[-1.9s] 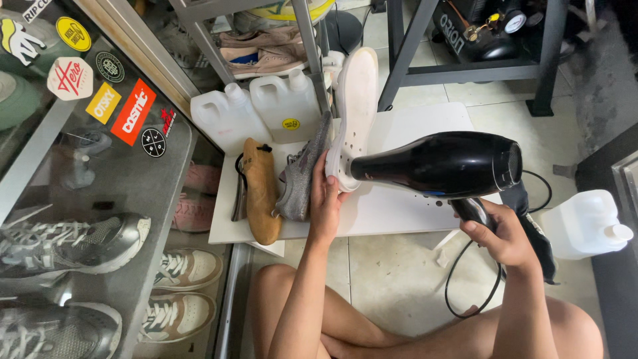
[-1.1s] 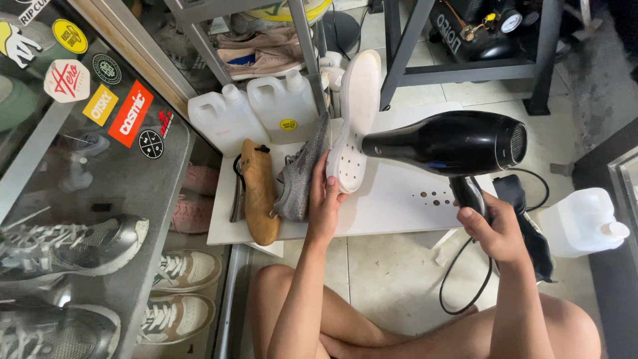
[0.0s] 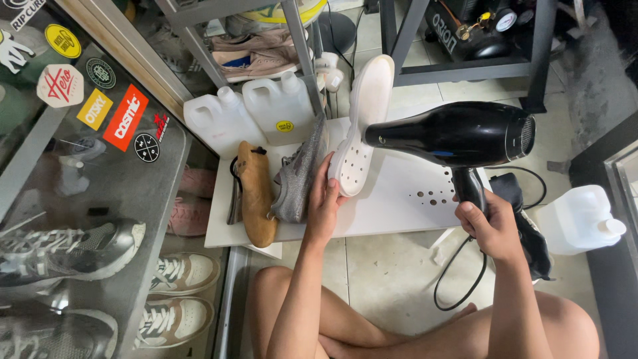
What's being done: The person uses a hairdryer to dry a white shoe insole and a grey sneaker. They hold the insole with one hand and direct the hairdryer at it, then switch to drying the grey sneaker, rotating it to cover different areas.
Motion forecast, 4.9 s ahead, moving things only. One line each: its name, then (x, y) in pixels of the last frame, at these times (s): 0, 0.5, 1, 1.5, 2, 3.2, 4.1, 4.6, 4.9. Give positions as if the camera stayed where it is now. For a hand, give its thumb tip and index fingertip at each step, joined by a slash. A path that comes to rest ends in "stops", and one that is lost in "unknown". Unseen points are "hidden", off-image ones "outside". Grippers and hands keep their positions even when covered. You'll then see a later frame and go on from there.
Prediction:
white shoe sole: (361, 125) (366, 126) (369, 129) (374, 132) (378, 133) (391, 139) stops
black hairdryer: (463, 135) (468, 135) (471, 134) (478, 133) (487, 131) (510, 126) (523, 121) (531, 121) (533, 121)
left hand: (332, 179)/(332, 155) (334, 181)/(334, 157) (335, 180)/(334, 155) (338, 180)/(337, 155) (340, 180)/(340, 156) (346, 182)/(347, 159) stops
right hand: (464, 202)/(458, 203) (467, 202)/(459, 205) (470, 201)/(459, 201) (474, 201)/(460, 198) (478, 199)/(463, 196) (485, 196)/(469, 194) (491, 191)/(474, 189) (494, 189)/(477, 189) (496, 189)/(478, 188)

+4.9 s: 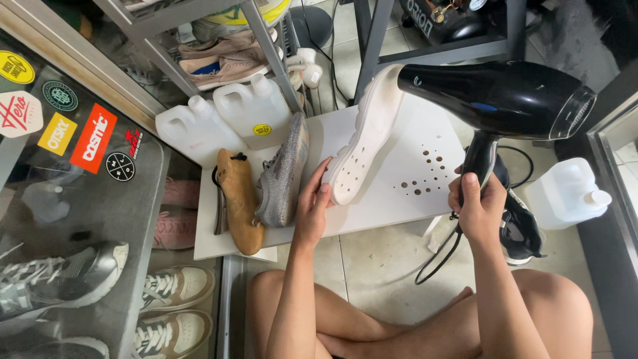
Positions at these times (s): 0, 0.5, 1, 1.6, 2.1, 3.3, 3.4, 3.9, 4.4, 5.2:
white shoe sole: (367, 135) (367, 135) (367, 134) (366, 133) (364, 131) (359, 127) (356, 127) (350, 126) (348, 124) (339, 123)
black hairdryer: (504, 101) (506, 98) (501, 96) (501, 95) (497, 94) (486, 94) (486, 95) (474, 97) (462, 100) (443, 109)
left hand: (325, 183)/(328, 158) (325, 183)/(328, 159) (325, 182)/(328, 159) (323, 182)/(326, 159) (322, 182)/(324, 159) (317, 181)/(317, 156) (316, 180)/(316, 156) (314, 181)/(313, 158) (313, 180)/(310, 157) (311, 180)/(306, 156)
right hand: (475, 173)/(458, 174) (473, 171)/(457, 172) (472, 169)/(457, 172) (470, 168)/(456, 171) (468, 168)/(456, 172) (463, 169)/(453, 172) (463, 169)/(453, 173) (459, 170)/(449, 175) (454, 173)/(446, 178) (446, 180)/(441, 191)

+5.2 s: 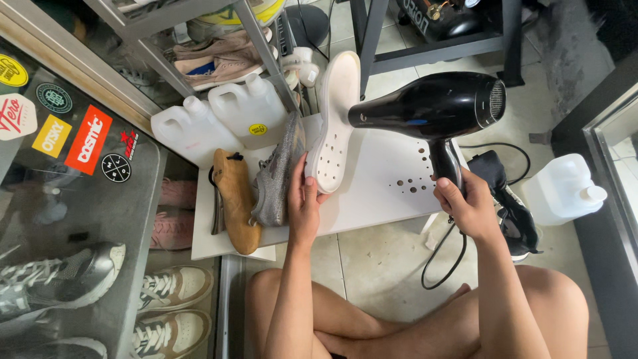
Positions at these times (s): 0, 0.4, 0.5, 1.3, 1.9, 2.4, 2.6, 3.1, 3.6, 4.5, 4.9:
white shoe sole: (335, 122) (333, 122) (333, 121) (342, 123) (355, 131) (359, 135) (359, 136) (361, 137) (362, 138) (359, 134) (354, 131)
black hairdryer: (439, 107) (432, 112) (431, 112) (463, 95) (477, 92) (484, 91) (485, 91) (485, 91) (481, 92) (484, 93) (475, 93)
left hand: (307, 179)/(302, 155) (306, 178)/(302, 155) (307, 178)/(302, 155) (310, 178)/(307, 154) (315, 180)/(316, 157) (318, 180)/(320, 158) (320, 180)/(320, 158) (320, 181)/(322, 158) (322, 181)/(323, 159) (319, 181)/(321, 158) (315, 180)/(316, 157)
right hand: (442, 178)/(437, 188) (438, 179)/(439, 197) (437, 179)/(439, 197) (451, 168)/(442, 174) stops

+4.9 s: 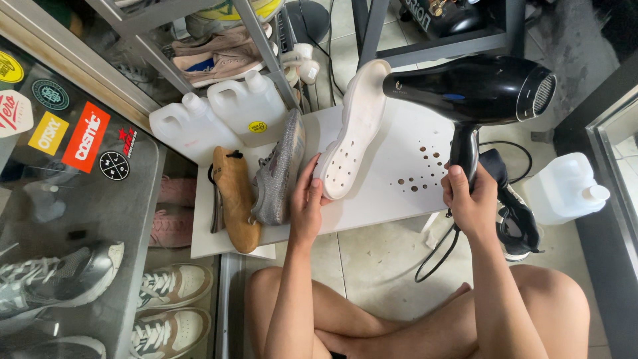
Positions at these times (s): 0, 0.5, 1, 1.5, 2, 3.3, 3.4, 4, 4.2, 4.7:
white shoe sole: (354, 129) (343, 123) (333, 121) (330, 120) (341, 124) (361, 135) stops
black hairdryer: (477, 91) (463, 93) (450, 100) (435, 108) (457, 97) (481, 91) (478, 92) (463, 98) (457, 102) (467, 99)
left hand: (315, 179)/(315, 155) (310, 179)/(308, 154) (308, 178)/(302, 155) (307, 178)/(301, 155) (308, 178)/(306, 155) (318, 180)/(321, 158) stops
right hand: (456, 166)/(445, 169) (452, 167)/(442, 172) (449, 173)/(439, 179) (438, 178)/(433, 187) (449, 169)/(439, 175) (458, 165)/(446, 169) (457, 166)/(445, 170) (451, 170)/(441, 175) stops

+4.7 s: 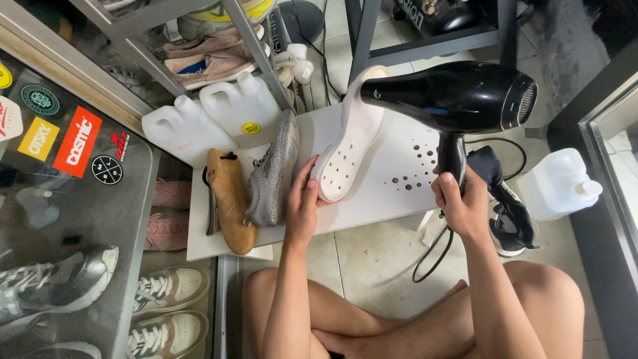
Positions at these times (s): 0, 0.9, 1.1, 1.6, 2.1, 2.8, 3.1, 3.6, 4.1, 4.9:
white shoe sole: (352, 134) (347, 128) (342, 126) (326, 122) (328, 119) (336, 130) (345, 131) (352, 132) (356, 134) (348, 129)
black hairdryer: (459, 98) (462, 90) (453, 91) (435, 101) (411, 123) (427, 115) (438, 106) (465, 94) (474, 91) (468, 89)
left hand: (310, 181)/(313, 158) (309, 180)/(309, 157) (306, 181)/(306, 157) (301, 179)/(297, 156) (302, 179)/(297, 155) (301, 178)/(302, 157) (303, 178)/(306, 156) (307, 180)/(311, 158) (310, 181)/(313, 159) (306, 180)/(308, 157)
right hand: (447, 171)/(436, 174) (448, 163)/(438, 170) (443, 165)/(435, 171) (438, 173)/(429, 180) (423, 185)/(429, 199) (433, 183)/(429, 197) (439, 179)/(430, 182) (450, 169)/(436, 171) (451, 166)/(438, 169) (450, 163)/(438, 168)

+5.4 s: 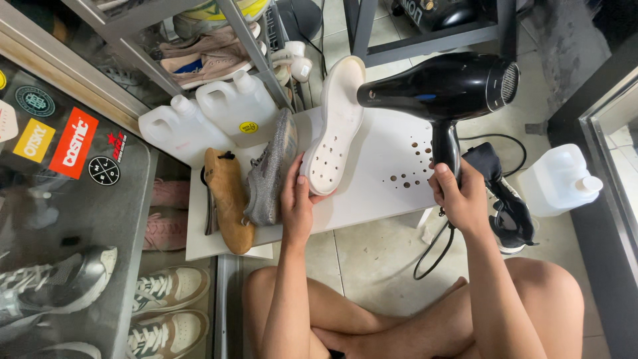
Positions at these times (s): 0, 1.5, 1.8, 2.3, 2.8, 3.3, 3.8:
white shoe sole: (335, 125) (344, 127) (345, 129) (350, 132) stops
black hairdryer: (449, 88) (471, 83) (470, 84) (472, 84) (471, 84) (470, 85) (465, 88)
left hand: (299, 178)/(299, 155) (303, 179)/(303, 156) (304, 179)/(306, 156) (306, 179)/(309, 156) stops

